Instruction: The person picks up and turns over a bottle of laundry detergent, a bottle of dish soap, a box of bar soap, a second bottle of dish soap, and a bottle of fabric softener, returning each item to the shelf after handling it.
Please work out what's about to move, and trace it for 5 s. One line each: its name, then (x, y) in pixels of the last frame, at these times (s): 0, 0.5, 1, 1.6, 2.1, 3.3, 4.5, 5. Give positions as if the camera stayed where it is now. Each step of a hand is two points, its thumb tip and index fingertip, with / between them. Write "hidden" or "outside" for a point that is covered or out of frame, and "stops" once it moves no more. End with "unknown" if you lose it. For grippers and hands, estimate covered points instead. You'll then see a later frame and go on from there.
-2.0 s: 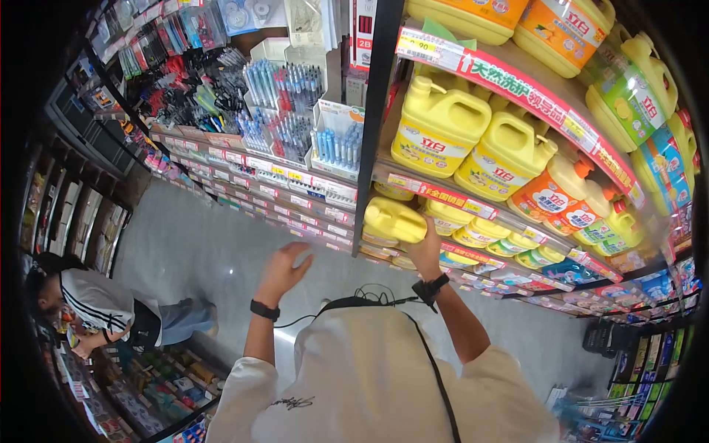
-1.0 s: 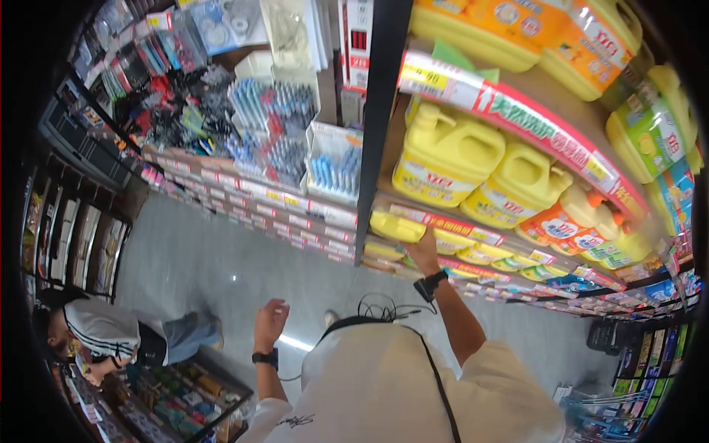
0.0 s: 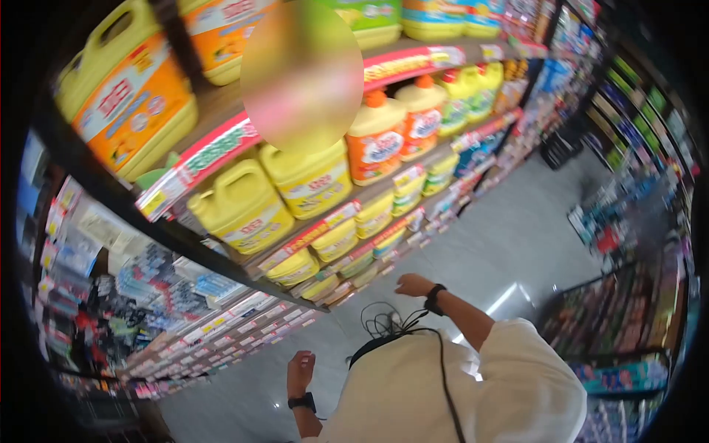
pale green laundry detergent bottle: hidden hidden (513, 127) (513, 127) (513, 127) (514, 130) (535, 133) (549, 139)
left hand: (312, 356)/(310, 354) (402, 303)/(398, 301) (479, 237)/(475, 237) (516, 164)/(514, 166) (515, 173)/(512, 175) (535, 202)/(531, 205) (534, 168)/(528, 170) (546, 144)/(534, 142)
right hand: (394, 293)/(399, 285) (510, 301)/(506, 303) (540, 260)/(535, 265) (566, 155)/(562, 155) (517, 122)/(509, 124) (510, 112)/(503, 113) (527, 119)/(521, 127) (542, 125)/(537, 135)

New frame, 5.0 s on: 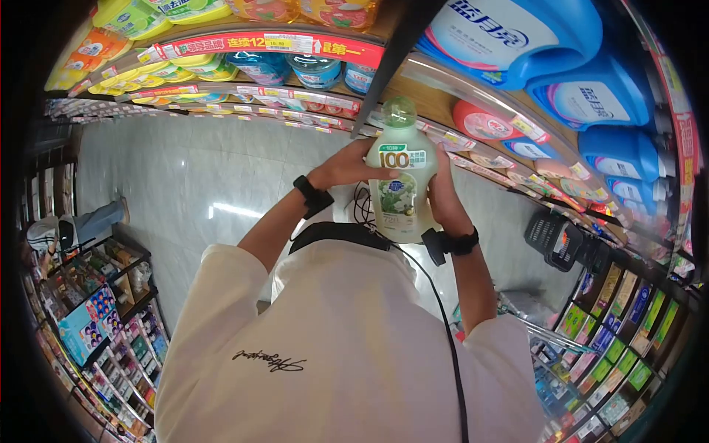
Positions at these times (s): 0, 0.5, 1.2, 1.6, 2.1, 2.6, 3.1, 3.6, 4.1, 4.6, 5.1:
pale green laundry detergent bottle: (401, 177) (383, 199) (409, 190) (428, 162) (440, 119) (433, 107) (438, 103) (440, 109) (432, 111) (435, 140) (449, 129)
left hand: (393, 177)/(397, 150) (374, 184)/(379, 131) (386, 225)/(394, 133) (410, 171)/(406, 129) (418, 113)/(418, 90) (423, 115)/(416, 87) (443, 116)/(430, 82) (440, 126)/(424, 83) (426, 129)/(408, 91) (424, 127)/(412, 105) (436, 139)/(418, 117)
right hand: (441, 144)/(408, 145) (434, 160)/(392, 158) (450, 179)/(426, 159) (455, 172)/(442, 135) (456, 131)/(443, 122) (450, 114)/(437, 127) (448, 106)/(435, 106) (455, 127)/(471, 108) (448, 122)/(450, 108) (451, 151)/(456, 137) (466, 130)/(469, 114)

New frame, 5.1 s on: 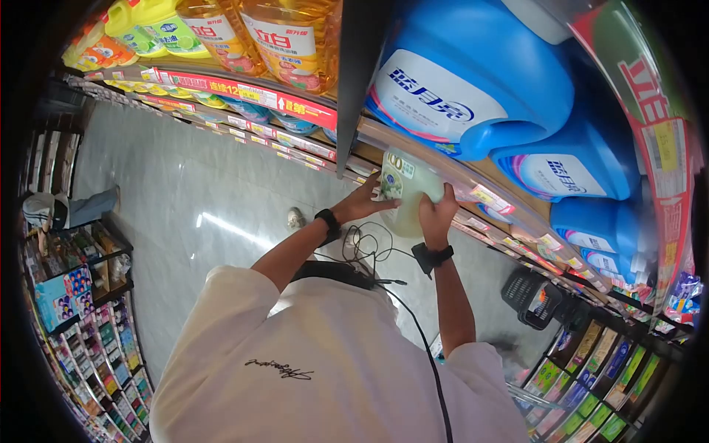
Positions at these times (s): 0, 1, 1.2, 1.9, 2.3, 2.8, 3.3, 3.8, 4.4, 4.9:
pale green laundry detergent bottle: (409, 193) (399, 164) (395, 163) (394, 160) (398, 156) (397, 152) (399, 147) stops
left hand: (397, 200)/(386, 174) (398, 156)/(385, 125) (396, 153)/(382, 123) (400, 148)/(396, 132) (398, 148)/(395, 136) (397, 145)/(393, 131) (402, 144)/(392, 124) (403, 145)/(396, 130) (400, 146)/(390, 130) (401, 150)/(382, 131)
right hand: (427, 195)/(434, 178) (418, 150)/(422, 146) (413, 152)/(420, 148) (404, 157)/(415, 149) (408, 158)/(416, 152) (404, 150)/(415, 142) (410, 150)/(420, 142) (409, 155)/(422, 140) (402, 154)/(416, 141) (406, 157)/(416, 146)

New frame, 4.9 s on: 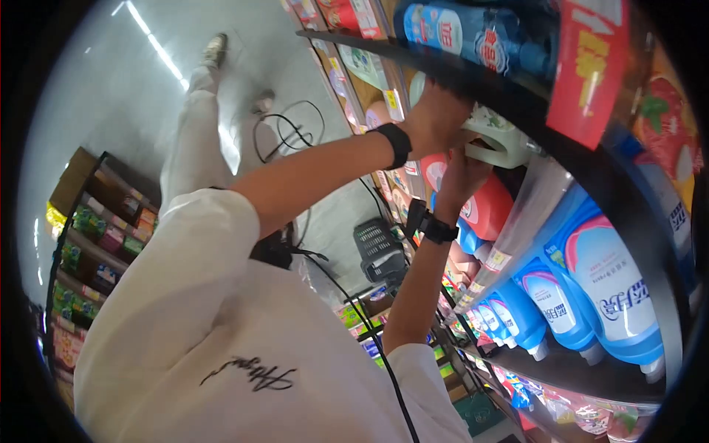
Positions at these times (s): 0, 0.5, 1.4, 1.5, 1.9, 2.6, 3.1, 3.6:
pale green laundry detergent bottle: (482, 128) (481, 117) (487, 116) (485, 114) (491, 114) (483, 126) (493, 124) (484, 112)
left hand: (473, 134)/(476, 93) (469, 129)/(475, 86) (470, 122)/(472, 92) (471, 121)/(476, 91) (476, 128)/(492, 95) (478, 133)/(480, 109) (478, 123)/(481, 103) (447, 121)/(459, 91)
right hand: (460, 136)/(472, 131) (462, 135)/(477, 135) (472, 140)/(477, 137) (476, 139)/(481, 137) (496, 144)/(518, 149) (507, 143)/(531, 145) (502, 135)/(527, 144) (457, 153)/(498, 158)

